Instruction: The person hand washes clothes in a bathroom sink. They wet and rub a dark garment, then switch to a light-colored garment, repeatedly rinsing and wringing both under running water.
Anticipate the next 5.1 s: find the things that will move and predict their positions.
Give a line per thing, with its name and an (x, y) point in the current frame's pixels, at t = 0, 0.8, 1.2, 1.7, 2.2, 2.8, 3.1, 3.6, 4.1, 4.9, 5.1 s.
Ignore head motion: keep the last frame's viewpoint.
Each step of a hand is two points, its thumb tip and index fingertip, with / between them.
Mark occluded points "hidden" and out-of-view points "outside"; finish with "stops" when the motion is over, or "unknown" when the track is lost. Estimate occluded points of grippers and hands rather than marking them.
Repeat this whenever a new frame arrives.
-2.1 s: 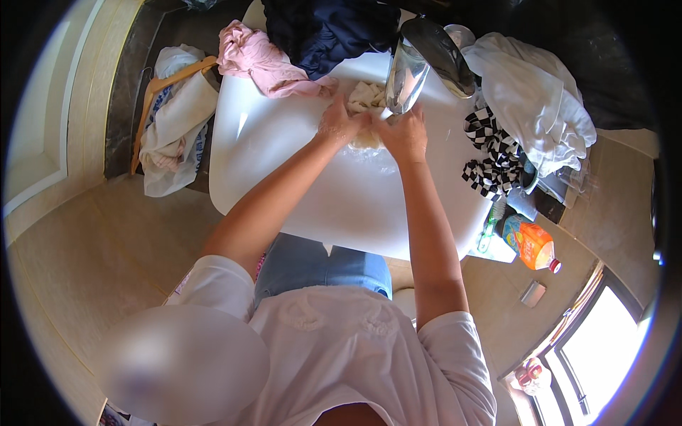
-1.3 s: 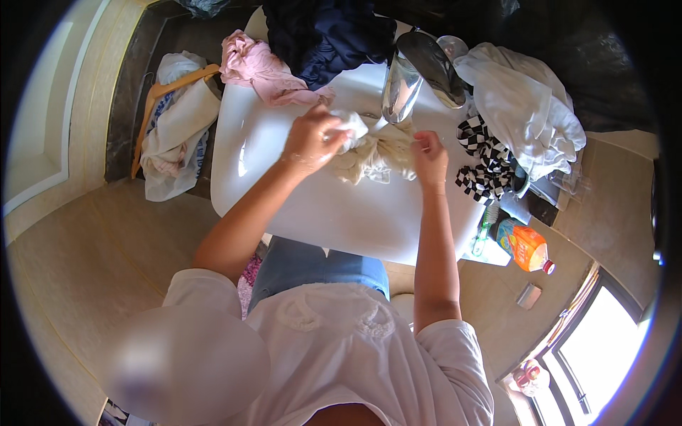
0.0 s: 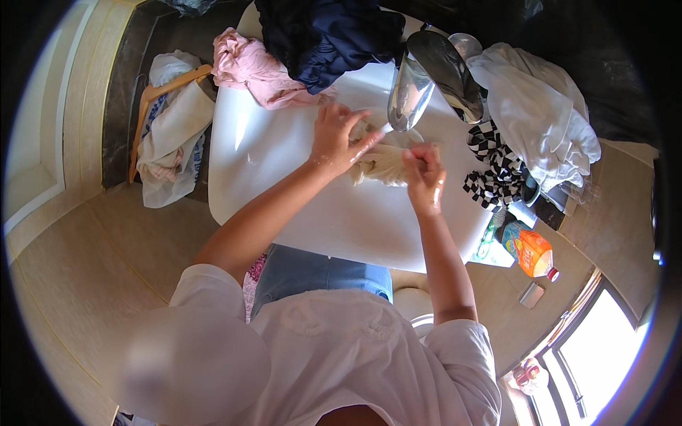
cream-colored garment: (382, 162) (368, 174) (371, 158) (368, 140) (373, 150) (368, 153) (373, 156) (364, 153) (361, 154) (373, 146) (383, 147)
left hand: (371, 133)/(364, 113) (370, 143)/(374, 117) (369, 129)/(371, 113) (362, 154)/(364, 125) (371, 131)/(369, 116) (368, 153)/(371, 126) (365, 145)/(361, 123) (361, 153)/(361, 128) (367, 134)/(350, 102) (333, 132)/(320, 126) (335, 144)/(318, 138)
right hand: (403, 155)/(411, 159) (374, 144)/(381, 122) (369, 127)/(383, 106) (367, 157)/(368, 135) (366, 127)/(375, 110) (373, 147)/(378, 125) (367, 123)/(378, 102) (368, 141)/(373, 122) (382, 130)/(398, 111) (438, 129)/(441, 131) (466, 132)/(458, 134)

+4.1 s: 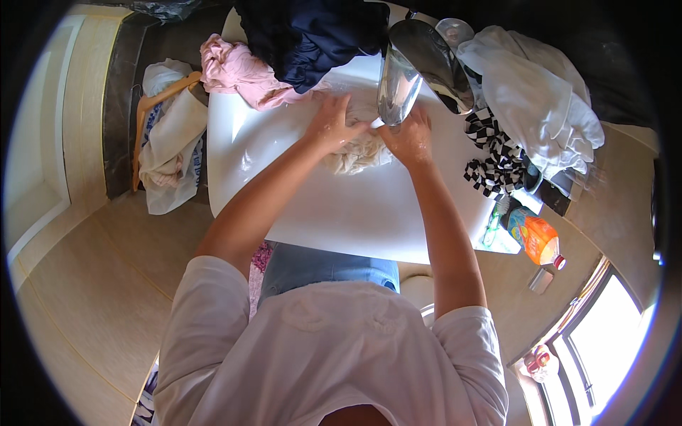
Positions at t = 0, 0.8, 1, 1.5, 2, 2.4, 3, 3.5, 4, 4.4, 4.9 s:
cream-colored garment: (360, 147) (371, 140) (380, 141) (400, 179) (366, 154) (368, 150) (354, 145) (360, 152) (364, 139) (362, 144) (375, 151)
left hand: (366, 127)/(347, 95) (331, 127)/(316, 122) (332, 139)/(316, 134) (328, 174)/(311, 143) (339, 173)/(341, 151) (327, 171)/(330, 162) (355, 165)/(359, 149) (367, 135)/(369, 111) (373, 115)/(370, 104) (358, 147)/(359, 118) (371, 142)/(373, 110)
right hand: (380, 123)/(395, 102) (435, 120)/(439, 121) (464, 122)/(457, 124) (577, 212)/(561, 187) (399, 182)/(411, 173) (402, 175)/(410, 163) (388, 152)/(397, 138) (372, 129)/(378, 113) (377, 112)/(385, 104) (367, 137)/(373, 114) (385, 123)/(389, 116)

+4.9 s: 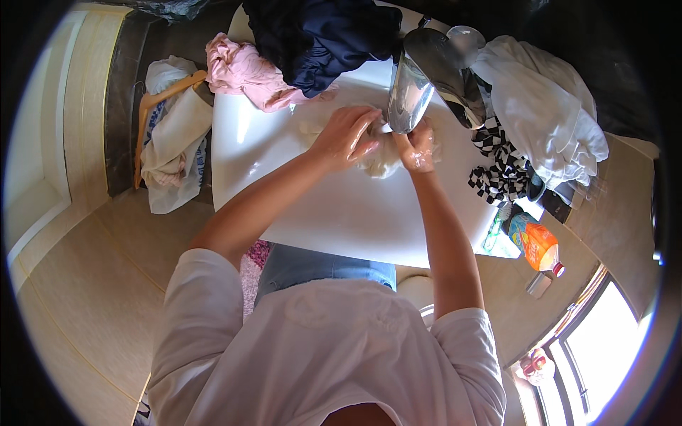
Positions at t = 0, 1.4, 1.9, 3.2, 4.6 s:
cream-colored garment: (379, 155) (343, 139) (343, 131) (359, 138) (361, 148)
left hand: (376, 147)/(379, 114) (360, 144)/(360, 119) (363, 123)/(360, 108) (374, 139)/(374, 123) (377, 152)/(373, 138)
right hand: (391, 127)/(394, 120) (361, 147)/(368, 120) (366, 119)/(372, 99) (371, 132)/(377, 112) (379, 148)/(377, 125)

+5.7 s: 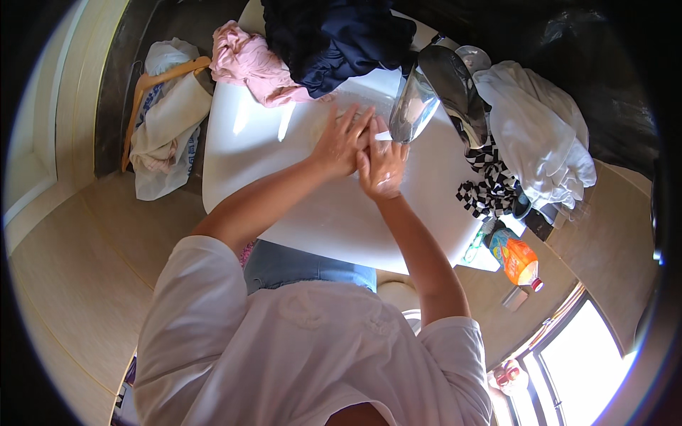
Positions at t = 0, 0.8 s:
left hand: (368, 149)/(373, 125) (368, 135)/(367, 111)
right hand: (365, 153)/(375, 122) (367, 131)/(397, 121)

